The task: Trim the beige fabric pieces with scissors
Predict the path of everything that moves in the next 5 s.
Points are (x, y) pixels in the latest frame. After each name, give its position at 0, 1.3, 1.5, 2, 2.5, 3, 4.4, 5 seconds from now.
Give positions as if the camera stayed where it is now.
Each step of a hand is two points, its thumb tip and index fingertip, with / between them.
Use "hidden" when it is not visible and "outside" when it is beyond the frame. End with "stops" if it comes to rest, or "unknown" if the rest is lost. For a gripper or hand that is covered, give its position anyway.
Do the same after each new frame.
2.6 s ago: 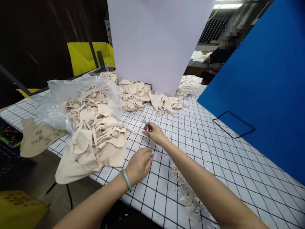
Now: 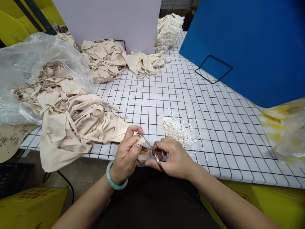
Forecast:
metal scissors with copper handles: (154, 151) (188, 146) (183, 146) (140, 130) (155, 131) (151, 133) (149, 152) (171, 150)
beige fabric piece with straps: (139, 146) (137, 135) (140, 146) (133, 150) (133, 144) (137, 153) (136, 150) (141, 143)
left hand: (140, 141)/(145, 154) (170, 149)/(167, 155) (134, 149)/(134, 150) (126, 154)/(128, 156) (134, 149)/(144, 153) (132, 145)/(139, 150) (140, 147)/(146, 156) (169, 142)/(167, 153)
right hand: (143, 162)/(160, 160) (173, 145)/(181, 149) (167, 147)/(173, 143) (128, 137)/(131, 135) (136, 136)/(141, 133) (134, 142)/(137, 139) (138, 164)/(157, 163) (163, 152)/(178, 160)

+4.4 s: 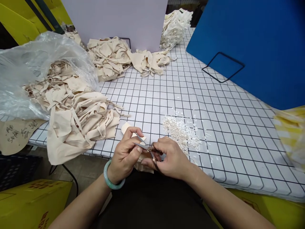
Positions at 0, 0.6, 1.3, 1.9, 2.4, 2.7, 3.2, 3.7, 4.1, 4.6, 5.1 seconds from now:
metal scissors with copper handles: (151, 150) (174, 150) (150, 126) (109, 99) (153, 89) (154, 148) (164, 130) (149, 117) (156, 125) (155, 133) (168, 144)
beige fabric piece with straps: (138, 148) (143, 141) (139, 131) (138, 51) hidden hidden hidden hidden hidden hidden hidden
beige fabric piece with straps: hidden hidden hidden (94, 105) (110, 107) (131, 142) (137, 149) (139, 150) (139, 148) (141, 151) (146, 158)
left hand: (142, 145)/(147, 154) (172, 142)/(170, 152) (133, 119)/(137, 119) (128, 128)/(132, 129) (124, 126)/(124, 133) (118, 119)/(117, 119) (132, 121)/(139, 117) (132, 140)/(128, 137) (134, 139)/(140, 145) (138, 137)/(147, 145) (144, 134)/(151, 144)
right hand: (139, 161)/(159, 161) (165, 151)/(180, 161) (143, 127)/(144, 124) (103, 106)/(109, 101) (134, 106)/(142, 104) (138, 164)/(147, 158) (150, 135)/(155, 133) (135, 123)/(141, 123) (140, 135)/(141, 129) (137, 145)/(142, 142) (155, 149)/(157, 143)

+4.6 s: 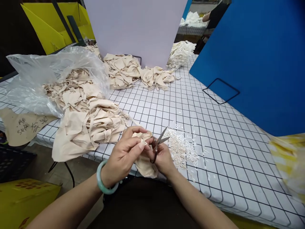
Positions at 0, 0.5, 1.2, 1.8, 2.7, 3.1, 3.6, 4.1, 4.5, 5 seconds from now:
metal scissors with copper handles: (158, 142) (170, 153) (163, 158) (166, 159) (173, 152) (146, 136) (148, 128) (141, 141) (136, 142) (160, 155)
beige fabric piece with straps: (145, 156) (147, 163) (141, 149) (141, 146) (142, 156) (134, 142) (146, 152) (134, 145) (128, 148) (130, 145)
left hand: (144, 143)/(151, 151) (149, 140)/(154, 151) (155, 148)/(158, 162) (162, 152)/(165, 164) (147, 130)/(149, 132) (123, 129)/(126, 138) (132, 144)/(133, 151) (129, 137)/(132, 146) (129, 134)/(134, 143) (151, 143)/(154, 153)
right hand: (141, 150)/(145, 149) (157, 157)/(159, 151) (151, 169)/(166, 169) (156, 166)/(171, 172) (159, 152)/(165, 147) (140, 140)/(140, 137) (140, 141)/(143, 140) (132, 145)/(135, 140) (122, 147)/(128, 146) (150, 163)/(163, 166)

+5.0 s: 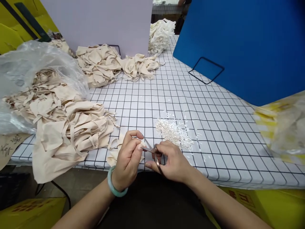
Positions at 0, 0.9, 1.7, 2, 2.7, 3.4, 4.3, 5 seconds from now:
metal scissors with copper handles: (153, 151) (155, 150) (147, 144) (142, 104) (132, 106) (109, 83) outside (131, 129)
beige fabric piece with straps: (119, 149) (119, 150) (135, 152) (135, 114) (132, 68) stops
beige fabric piece with straps: hidden hidden hidden hidden (76, 114) (83, 115) outside (125, 127)
left hand: (140, 143)/(145, 153) (147, 144)/(150, 155) (126, 162)/(130, 146) (126, 107)/(132, 105) (135, 124)/(130, 112) (83, 121)/(87, 118) unknown
right hand: (144, 163)/(157, 162) (146, 157)/(163, 163) (144, 161)/(145, 146) (132, 106)/(134, 102) (127, 115)/(131, 112) (101, 95)/(107, 89) outside (126, 143)/(129, 130)

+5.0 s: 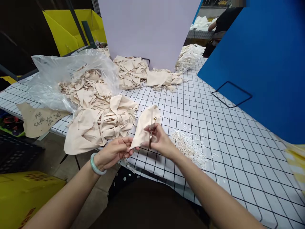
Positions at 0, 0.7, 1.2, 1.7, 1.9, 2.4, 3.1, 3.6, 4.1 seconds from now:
metal scissors with copper handles: (151, 128) (158, 121) (152, 123) (170, 151) (172, 155) (172, 156) (172, 156) (184, 160) (180, 155)
beige fabric piece with straps: (145, 126) (147, 129) (146, 139) (145, 137) (147, 138) (148, 137) (148, 136) (152, 139) (149, 151)
left hand: (132, 150)/(137, 144) (141, 135)/(143, 143) (151, 129)/(155, 140) (160, 137)/(164, 150) (164, 141)/(167, 153) (166, 143)/(169, 154) (166, 146)/(171, 155) (181, 147)/(182, 158) (139, 146)/(143, 146)
right hand: (144, 139)/(149, 129) (143, 128)/(150, 121) (146, 131)/(145, 130) (162, 161)/(174, 161) (164, 166)/(179, 169) (165, 165)/(180, 168) (165, 164)/(180, 170) (178, 164)/(192, 176) (167, 158)/(173, 158)

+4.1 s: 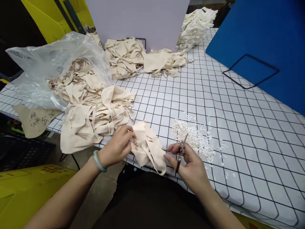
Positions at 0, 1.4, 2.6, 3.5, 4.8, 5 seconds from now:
metal scissors with copper handles: (181, 151) hidden (147, 123) (168, 154) (187, 164) (207, 171)
beige fabric piece with straps: (148, 146) (156, 82) (126, 131) (133, 134) (146, 134) (143, 134)
left hand: (134, 143)/(139, 142) (145, 157)/(154, 142) (123, 147)/(136, 159) (156, 140)/(157, 153) (188, 151)/(183, 165) (180, 154)/(172, 163)

